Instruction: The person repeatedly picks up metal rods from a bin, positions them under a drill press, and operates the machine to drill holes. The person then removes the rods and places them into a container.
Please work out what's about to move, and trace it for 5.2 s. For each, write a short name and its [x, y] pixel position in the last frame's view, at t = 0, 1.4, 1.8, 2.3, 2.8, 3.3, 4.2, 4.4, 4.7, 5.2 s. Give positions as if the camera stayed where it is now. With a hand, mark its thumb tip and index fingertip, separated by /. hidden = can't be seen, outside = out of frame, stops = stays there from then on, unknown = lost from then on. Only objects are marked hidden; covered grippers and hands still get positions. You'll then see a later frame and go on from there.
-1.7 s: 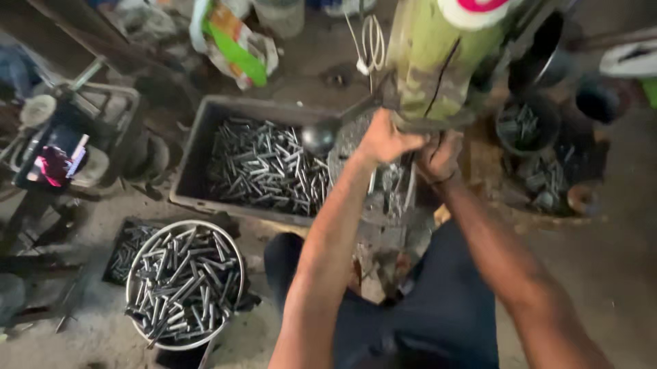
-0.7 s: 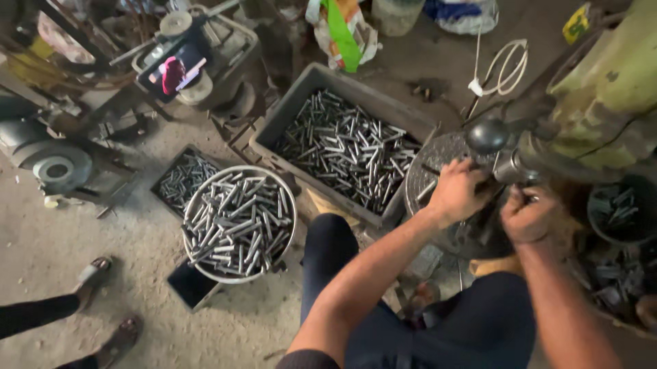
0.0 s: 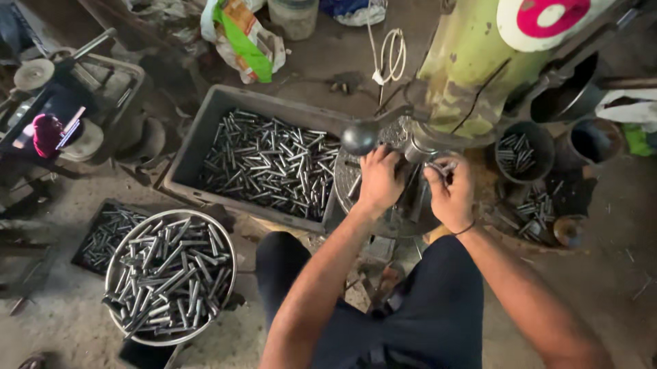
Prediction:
small steel chuck key: [442, 169] hidden [427, 178] [430, 168] hidden hidden hidden hidden [428, 171] hidden
steel drill chuck: [415, 152] [409, 155] [409, 156] [409, 155] [407, 152] [406, 153] [404, 152] [404, 158] [404, 163] [415, 157]
left hand: [404, 168]/[402, 158] [401, 163]/[396, 136] [400, 167]/[397, 138] [400, 170]/[395, 143] [396, 169]/[394, 161] [399, 172]/[395, 166] [402, 168]/[394, 164] [401, 175]/[396, 166] [400, 176]/[396, 169] [403, 178]/[399, 170]
right hand: [428, 169]/[434, 166] [440, 146]/[443, 139] [435, 160]/[431, 161] [435, 155]/[427, 158] [434, 154]/[428, 160] [433, 145]/[430, 148] [431, 141]/[431, 138] [434, 148]/[430, 142] [430, 162]/[424, 162] [436, 163]/[433, 155]

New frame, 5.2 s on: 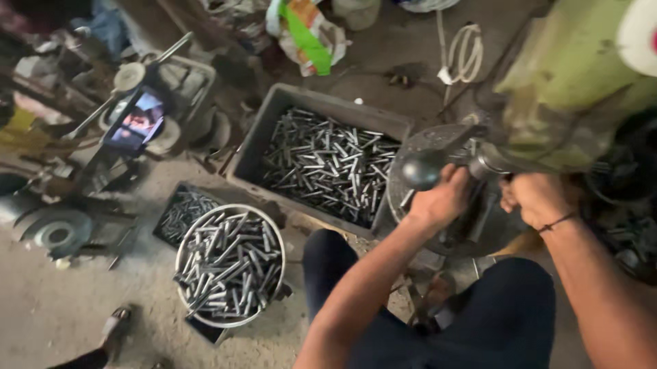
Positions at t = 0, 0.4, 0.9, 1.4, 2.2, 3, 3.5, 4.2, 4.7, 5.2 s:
small steel chuck key: hidden hidden hidden [523, 182] [510, 183] hidden hidden hidden hidden hidden
left hand: [466, 189]/[462, 180] [471, 181]/[472, 174] [467, 180]/[463, 174] [464, 178]/[459, 172] [489, 177]/[495, 144] [514, 168]/[513, 151] [522, 165]/[506, 142] [530, 163]/[518, 133] [522, 161]/[515, 133] [519, 168]/[525, 143]
right hand: [508, 174]/[505, 165] [521, 158]/[522, 153] [504, 144]/[509, 132] [524, 174]/[515, 186] [507, 180]/[498, 176] [510, 172]/[500, 165] [515, 160]/[513, 157] [511, 145]/[526, 126] [515, 140]/[511, 126] [500, 156]/[502, 150]

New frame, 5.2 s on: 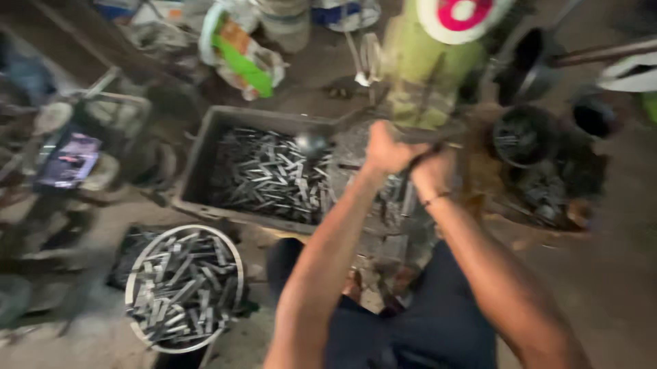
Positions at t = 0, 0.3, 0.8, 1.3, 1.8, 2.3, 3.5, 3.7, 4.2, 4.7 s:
small steel chuck key: hidden hidden [432, 158] [440, 158] [448, 159] [454, 197] [458, 208] [455, 209] [462, 214] [464, 219]
left hand: [429, 145]/[429, 124] [431, 143]/[431, 122] [425, 148]/[429, 130] [426, 157]/[425, 122] [403, 167]/[392, 156] [396, 165]/[392, 159] [391, 162]/[390, 135] [397, 164]/[394, 136] [399, 166]/[395, 141] [392, 169]/[388, 141]
right hand: [418, 140]/[420, 135] [418, 124]/[427, 114] [417, 140]/[416, 145] [418, 136]/[421, 121] [464, 139]/[453, 150] [472, 182]/[458, 194] [476, 192]/[463, 203] [473, 192]/[461, 204] [478, 198]/[468, 208] [482, 203]/[474, 218]

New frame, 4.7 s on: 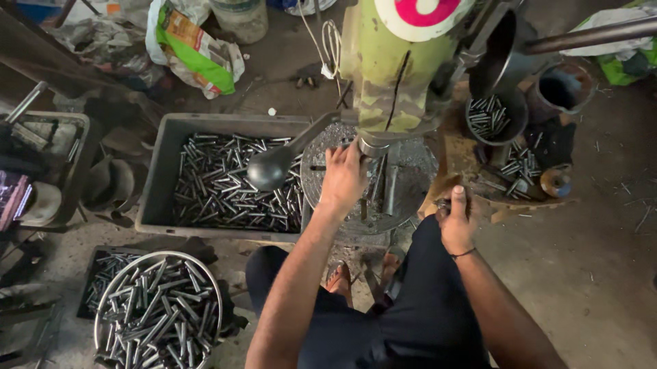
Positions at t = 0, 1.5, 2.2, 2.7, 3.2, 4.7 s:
small steel chuck key: [443, 204] [455, 215] [413, 169] [391, 149] [390, 145] [390, 142]
steel drill chuck: [372, 147] [366, 146] [357, 145] [358, 146] [358, 151] [372, 141]
left hand: [366, 162]/[359, 133] [357, 160]/[355, 147] [357, 159]/[353, 153] [358, 158]/[356, 153] [357, 164]/[355, 159] [368, 158]/[364, 154]
right hand: [459, 187]/[453, 202] [469, 200]/[460, 213] [412, 165]/[403, 162] [395, 132]/[388, 138] [376, 136]/[380, 145] [394, 131]/[391, 128]

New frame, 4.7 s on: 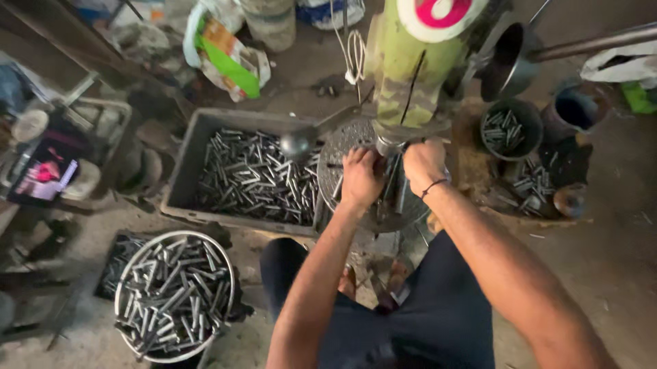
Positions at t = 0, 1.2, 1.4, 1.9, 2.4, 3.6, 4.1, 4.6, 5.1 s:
right hand: [409, 138]/[407, 136] [415, 151]/[418, 154] [420, 151]/[423, 155] [419, 123]/[412, 129] [418, 145]/[420, 144] [416, 149]/[412, 154] [412, 128]/[405, 133] [405, 146]/[402, 146] [407, 131]/[407, 123]

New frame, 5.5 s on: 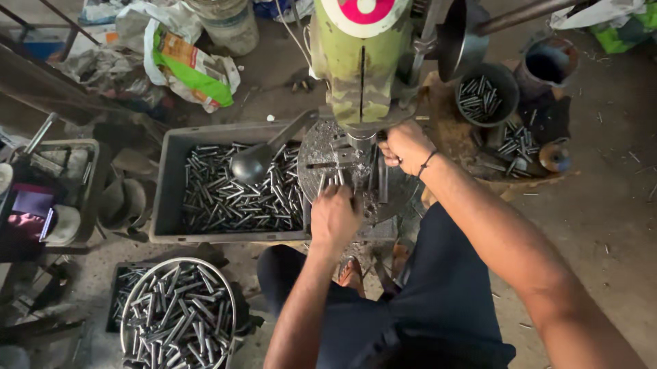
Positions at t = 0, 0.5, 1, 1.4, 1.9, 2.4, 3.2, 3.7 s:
small steel chuck key: [382, 137] [392, 129] [415, 151] [390, 167] [390, 176] stops
long steel bar: [383, 181] [383, 181] [383, 181] [383, 181] [383, 181] [397, 184] [366, 148] [364, 153]
steel drill chuck: [360, 138] [360, 138] [360, 138] [360, 138] [360, 138] [360, 138] [370, 124] [372, 125]
thin dark drill bit: [354, 198] [350, 202] [346, 200] [347, 200] [342, 204] hidden hidden hidden
left hand: [358, 196]/[348, 198] [354, 209]/[344, 208] [345, 208]/[336, 207] [345, 206]/[338, 208] [349, 199]/[341, 194] [362, 166]/[342, 144] [399, 130]/[377, 109] [403, 131]/[369, 107]
right hand: [379, 131]/[373, 131] [386, 117]/[384, 119] [404, 149]/[408, 143] [398, 175]/[394, 163] [395, 183]/[402, 175] [411, 194]/[406, 180] [398, 157]/[402, 135] [411, 162]/[415, 141]

